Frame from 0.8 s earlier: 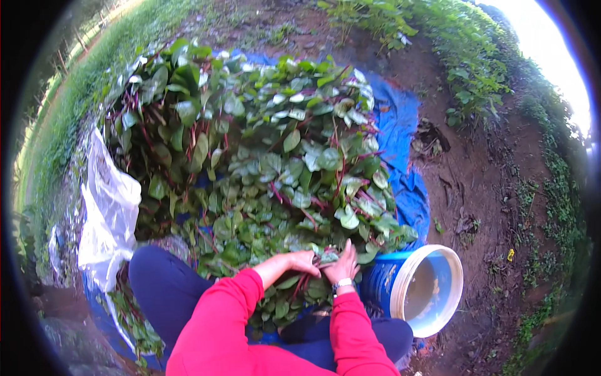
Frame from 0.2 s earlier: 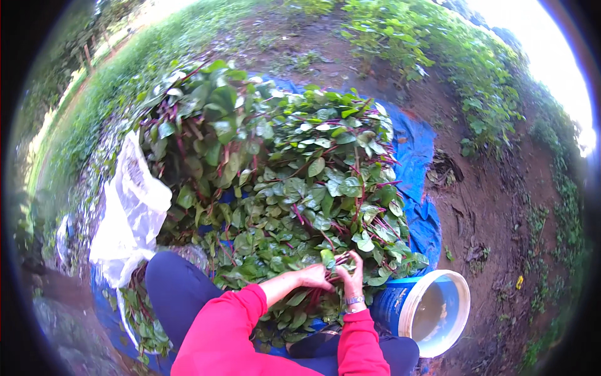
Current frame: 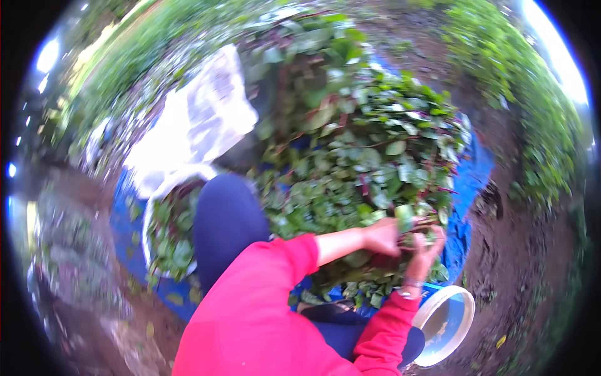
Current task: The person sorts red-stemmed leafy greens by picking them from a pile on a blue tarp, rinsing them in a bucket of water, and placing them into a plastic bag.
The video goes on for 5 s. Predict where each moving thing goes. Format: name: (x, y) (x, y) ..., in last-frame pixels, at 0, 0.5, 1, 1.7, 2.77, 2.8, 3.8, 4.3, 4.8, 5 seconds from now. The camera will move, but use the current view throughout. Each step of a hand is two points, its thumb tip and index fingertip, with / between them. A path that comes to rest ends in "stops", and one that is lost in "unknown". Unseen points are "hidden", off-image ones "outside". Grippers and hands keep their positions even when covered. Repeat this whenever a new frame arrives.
large bunch of red-stemmed greens: (376, 258) (127, 110) (111, 229) (178, 215) (177, 227) stops
clear plastic bag with rolled rim: (174, 221) (174, 221) (208, 212) (208, 202) (204, 220) stops
left hand: (397, 252)/(416, 221) (175, 153)/(172, 15) (111, 236)/(98, 207) (234, 193)/(223, 172) (189, 256)/(184, 234) (187, 260)/(184, 244) (196, 201)/(197, 197) (206, 200)/(211, 191) (204, 208)/(204, 201) (208, 209)/(205, 204)

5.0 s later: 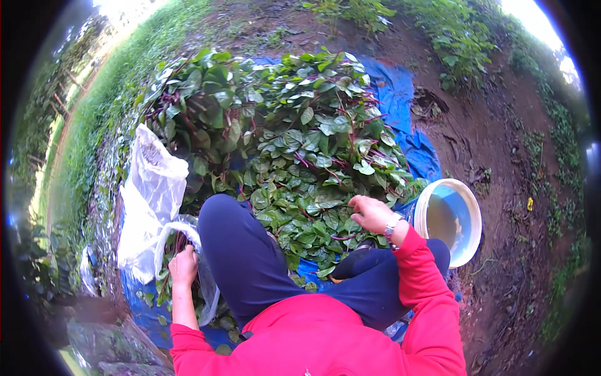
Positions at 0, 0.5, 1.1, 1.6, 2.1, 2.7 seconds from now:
clear plastic bag with rolled rim: (193, 263) (181, 278) hidden hidden hidden hidden
small bunch of red-stemmed greens: hidden hidden (322, 182) (321, 225) (326, 232) (341, 216)
left hand: (193, 252)/(189, 250) (154, 228)/(153, 232) (332, 187)/(338, 183) (339, 213)/(340, 213) (329, 194)/(331, 191) (341, 218)/(349, 201)
right hand: (353, 215)/(352, 203) (338, 241)/(335, 234) (336, 246)/(334, 242) (345, 227)/(347, 213) (341, 232)/(342, 229) (357, 218)/(359, 215)

